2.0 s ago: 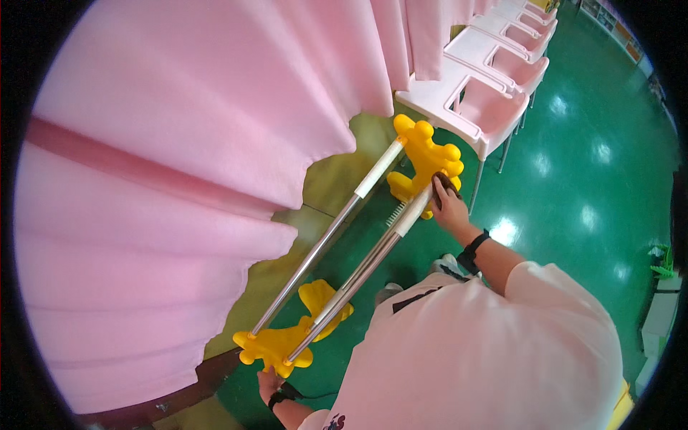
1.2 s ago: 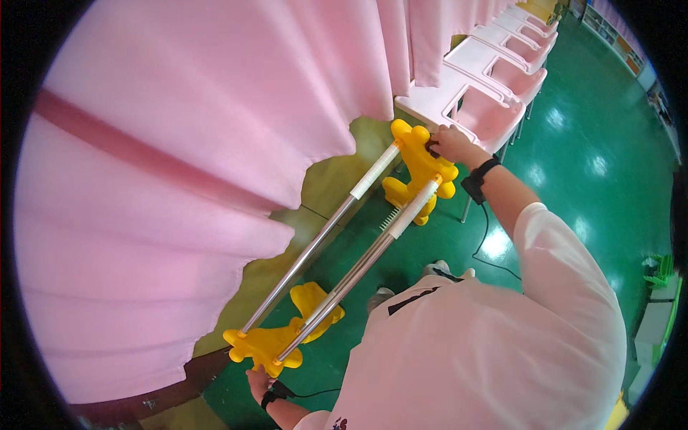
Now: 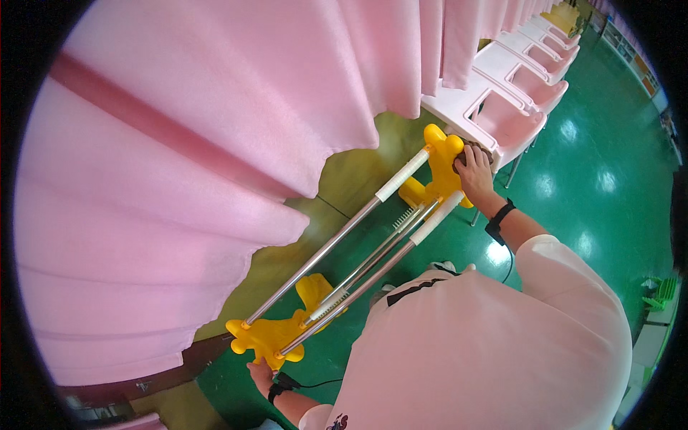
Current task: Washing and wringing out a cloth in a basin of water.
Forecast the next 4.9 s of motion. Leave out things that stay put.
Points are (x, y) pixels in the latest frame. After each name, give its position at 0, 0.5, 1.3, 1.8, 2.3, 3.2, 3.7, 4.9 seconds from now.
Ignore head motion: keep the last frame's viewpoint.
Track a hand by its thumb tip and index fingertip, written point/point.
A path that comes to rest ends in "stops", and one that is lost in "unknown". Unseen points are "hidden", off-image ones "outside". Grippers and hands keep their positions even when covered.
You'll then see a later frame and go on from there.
brown cloth: (471, 156) (466, 150) (458, 152) (386, 200) (432, 129) (437, 130) (345, 212) (358, 201)
right hand: (462, 170)/(460, 159) (455, 172)/(452, 163) (442, 177)/(441, 172) (398, 201)/(391, 191) (437, 129)/(434, 125) (438, 147)/(431, 143) (347, 225)/(341, 211) (353, 213)/(349, 199)

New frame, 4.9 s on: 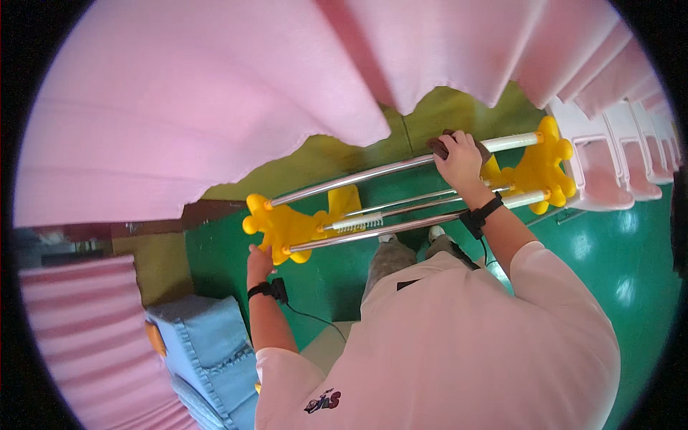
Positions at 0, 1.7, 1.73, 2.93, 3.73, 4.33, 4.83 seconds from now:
brown cloth: (451, 146) (343, 183) (354, 180) (308, 193) (436, 155) (362, 176) (301, 193)
left hand: (270, 247)/(258, 252) (273, 240)/(270, 249) (272, 240)/(269, 248) (279, 238)/(272, 222) stops
right hand: (440, 154)/(444, 138) (354, 190)/(352, 177) (365, 186)/(363, 173) (298, 203)/(298, 194) (433, 165)/(432, 152) (349, 189)/(349, 177) (296, 204)/(294, 195)

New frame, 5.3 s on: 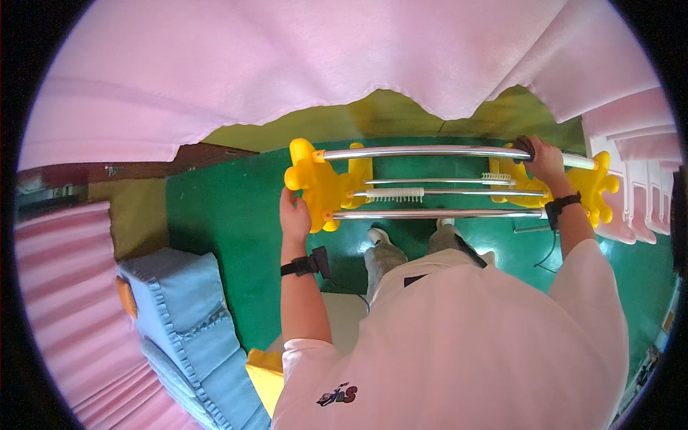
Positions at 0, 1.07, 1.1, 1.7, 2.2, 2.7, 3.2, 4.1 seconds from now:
brown cloth: (526, 147) (379, 146) (395, 145) (522, 158) (518, 205) (512, 206) (447, 206) (334, 212)
right hand: (519, 158)/(523, 143) (372, 156)/(374, 141) (385, 156)/(388, 141) (534, 164)/(530, 148) (520, 223)/(520, 198) (512, 225)/(515, 203) (425, 218)/(429, 202) (342, 224)/(339, 213)

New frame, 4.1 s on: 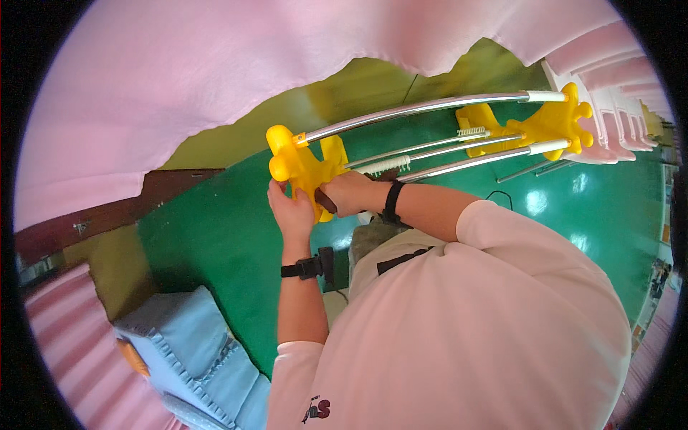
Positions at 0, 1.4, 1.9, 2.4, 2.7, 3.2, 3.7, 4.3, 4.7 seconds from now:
brown cloth: (328, 200) (451, 162) (369, 186) (456, 159) (501, 151) (449, 163) (361, 186) (460, 156) (502, 151)
left hand: (298, 192)/(284, 179) (298, 189)/(289, 180) (303, 186)/(293, 177) (291, 190)/(284, 182) (289, 189)/(283, 182) (295, 187)/(285, 177) (296, 188)/(285, 179) (286, 185)/(270, 182) (284, 190)/(270, 185)
right hand: (339, 210)/(334, 200) (448, 173)/(444, 163) (345, 203)/(341, 194) (459, 167)/(453, 156) (502, 157)/(505, 150) (449, 174)/(446, 160) (339, 204)/(336, 195) (462, 166)/(461, 156) (503, 152)/(507, 149)

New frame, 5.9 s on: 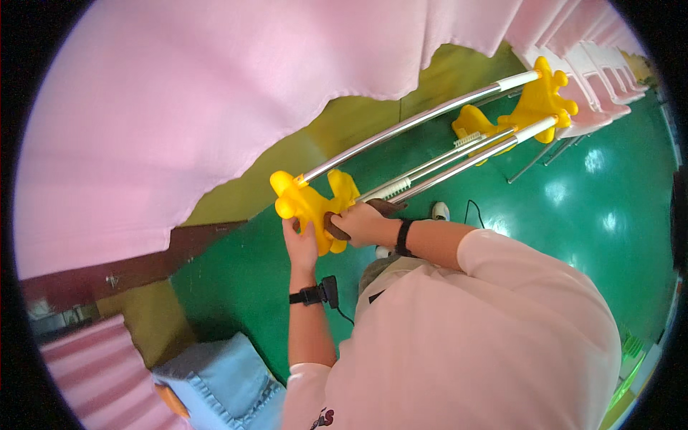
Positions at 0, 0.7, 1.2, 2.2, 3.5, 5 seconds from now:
brown cloth: (355, 218) (496, 166) (506, 131) (479, 150) (501, 138) (506, 132)
left hand: (309, 222)/(298, 212) (305, 236)/(292, 226) (374, 203)/(372, 207) (378, 205)/(378, 216) (376, 207)/(376, 219) (385, 206)/(386, 215)
right hand: (351, 235)/(343, 221) (509, 178)/(503, 160) (508, 144)/(510, 127) (472, 154)/(471, 151) (498, 139)/(493, 133) (501, 138)/(497, 131)

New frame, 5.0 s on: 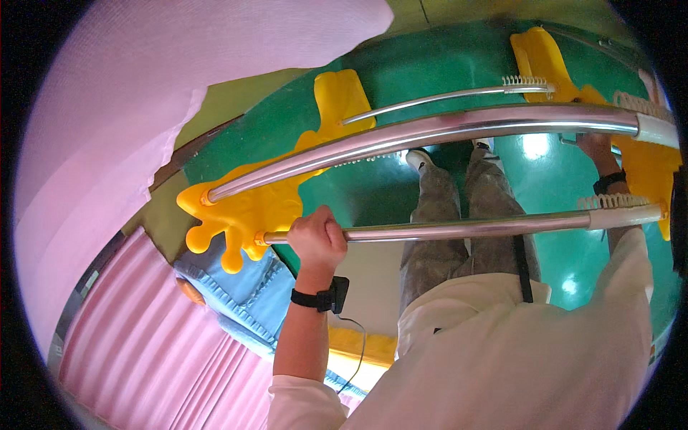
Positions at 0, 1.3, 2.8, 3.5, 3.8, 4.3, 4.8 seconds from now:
brown cloth: (586, 120) (446, 143) (438, 134) (534, 121) (489, 152) (485, 95) (492, 99)
left hand: (329, 219)/(331, 229) (329, 220)/(330, 228) (322, 218)/(322, 226) (320, 220)/(322, 225) (326, 220)/(328, 229) (334, 227)/(329, 226) (339, 259)/(326, 255)
right hand: (576, 123)/(574, 108) (403, 139)/(405, 135) (410, 135)/(411, 132) (529, 143)/(537, 133) (502, 134)/(508, 125) (496, 97)/(497, 84) (472, 92)/(474, 88)

